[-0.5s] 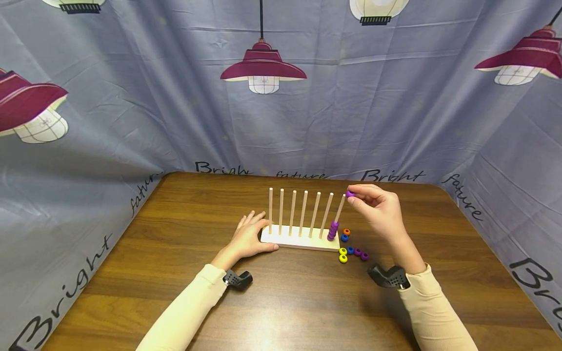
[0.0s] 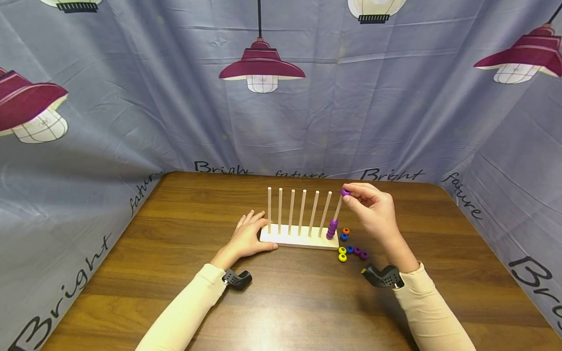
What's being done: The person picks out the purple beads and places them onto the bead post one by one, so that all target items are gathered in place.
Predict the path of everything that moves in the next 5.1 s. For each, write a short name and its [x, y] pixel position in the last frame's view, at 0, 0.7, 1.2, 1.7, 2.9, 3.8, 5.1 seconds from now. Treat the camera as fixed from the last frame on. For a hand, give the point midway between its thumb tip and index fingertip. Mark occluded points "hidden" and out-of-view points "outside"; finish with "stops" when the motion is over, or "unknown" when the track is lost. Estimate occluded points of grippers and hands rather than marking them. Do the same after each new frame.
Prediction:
purple bead: [345, 193] [345, 192] [345, 192] [343, 194] [335, 219] stops
right hand: [350, 193] [351, 192] [351, 192] [348, 194] [350, 196] [369, 210] [371, 253]

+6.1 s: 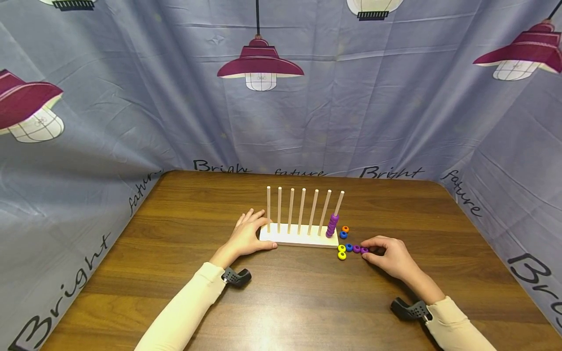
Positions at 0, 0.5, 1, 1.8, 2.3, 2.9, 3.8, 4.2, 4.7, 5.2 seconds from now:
purple bead: [364, 251] [365, 249] [369, 243] [368, 227] [364, 213] [357, 200] [348, 189] [345, 190] stops
right hand: [369, 252] [370, 251] [374, 246] [373, 228] [369, 214] [364, 200] [354, 190] [351, 191] [349, 192] [347, 194]

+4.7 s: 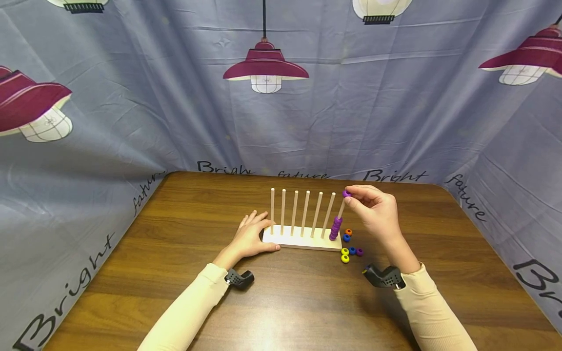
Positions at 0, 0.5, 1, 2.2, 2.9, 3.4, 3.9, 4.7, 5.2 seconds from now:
purple bead: [347, 194] [346, 196] [344, 198] [339, 216] stops
right hand: [353, 195] [351, 196] [352, 196] [360, 203] [367, 229] [366, 245] [363, 252] stops

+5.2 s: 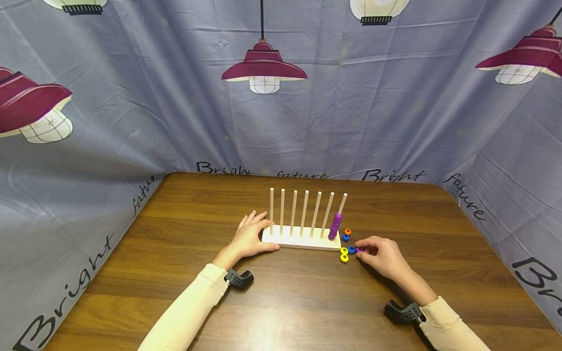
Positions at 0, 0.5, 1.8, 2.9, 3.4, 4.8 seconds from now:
purple bead: [359, 251] [361, 248] [367, 220] [361, 200] [356, 194] [345, 195]
right hand: [362, 252] [364, 250] [371, 222] [367, 201] [362, 194] [350, 194]

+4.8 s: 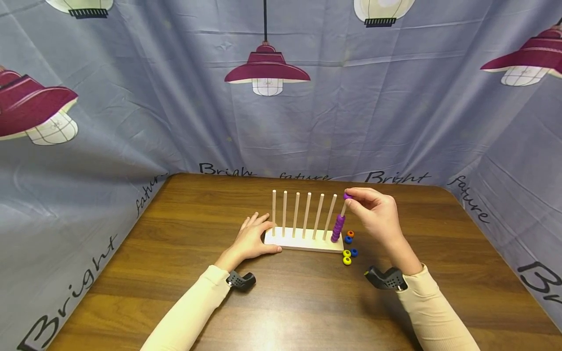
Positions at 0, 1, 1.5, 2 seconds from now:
purple bead: [348, 197] [342, 215] stops

